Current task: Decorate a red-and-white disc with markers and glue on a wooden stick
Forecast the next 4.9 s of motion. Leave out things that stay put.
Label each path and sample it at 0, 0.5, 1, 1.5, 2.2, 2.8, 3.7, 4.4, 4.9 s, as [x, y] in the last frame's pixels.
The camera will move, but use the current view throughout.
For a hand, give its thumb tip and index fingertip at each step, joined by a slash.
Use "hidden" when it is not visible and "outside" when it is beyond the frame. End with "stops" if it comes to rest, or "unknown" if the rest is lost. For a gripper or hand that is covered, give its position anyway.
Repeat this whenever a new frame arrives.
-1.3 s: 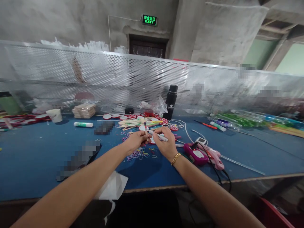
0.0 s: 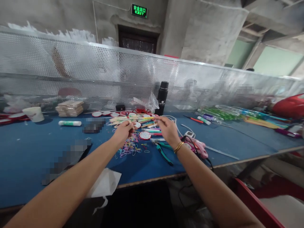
white marker pen: hidden hidden [155, 127] [162, 129] [154, 125] [142, 129] [143, 131] [151, 148] [151, 148]
right hand: [158, 122]/[154, 118] [151, 135]/[150, 134] [152, 131]/[153, 131] [161, 132]/[160, 132] [146, 126]/[147, 127] [144, 130]/[141, 134] [146, 132]/[143, 132] unknown

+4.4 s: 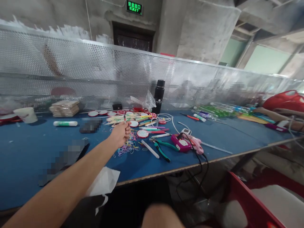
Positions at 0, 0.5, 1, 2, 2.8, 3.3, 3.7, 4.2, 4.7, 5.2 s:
wooden craft stick: [125, 121] [131, 121] [132, 122] [133, 119] [132, 120] [132, 121] [132, 123] [132, 120] [134, 123] [146, 132]
pink hot glue gun: [195, 143] [195, 143] [205, 134] [226, 114] [157, 126] [142, 124] [148, 126] [148, 127] [155, 124] [161, 122]
left hand: [128, 124]/[129, 124] [134, 124]/[137, 122] [136, 125]/[138, 122] [136, 123]/[138, 122] [138, 124]/[137, 126] [140, 127]/[138, 130] [140, 129]/[138, 131] [137, 128]/[138, 130] [139, 131]/[141, 132] [144, 143]/[146, 145]

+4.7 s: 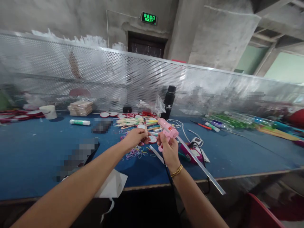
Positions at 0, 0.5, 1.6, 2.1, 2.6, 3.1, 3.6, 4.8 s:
wooden craft stick: [145, 126] [156, 136] [139, 127] [148, 134] [146, 131] [145, 137] stops
left hand: [149, 135]/[151, 136] [154, 148]/[156, 150] [141, 121]/[140, 120] [150, 129]/[146, 127] [147, 126]/[145, 127] [148, 128]/[146, 130] stops
right hand: [161, 133]/[157, 139] [160, 130]/[162, 132] [163, 133]/[155, 138] [152, 137]/[155, 136] [175, 127]/[157, 133] [160, 139]/[161, 133] [157, 135]/[157, 128] [158, 135]/[163, 131]

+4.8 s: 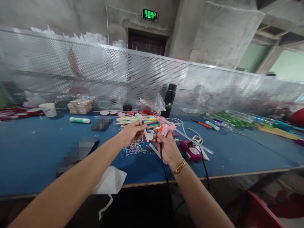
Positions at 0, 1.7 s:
wooden craft stick: [146, 134] [154, 141]
pink hot glue gun: [166, 127] [156, 119]
left hand: [149, 125]/[144, 128] [154, 130]/[151, 133]
right hand: [157, 133]/[162, 129] [153, 127]/[151, 122]

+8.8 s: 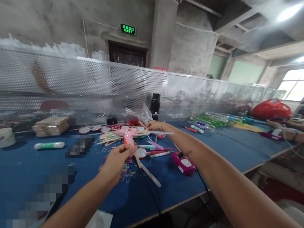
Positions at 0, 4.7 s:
right hand: [147, 130]/[146, 131] [142, 132]/[139, 130]

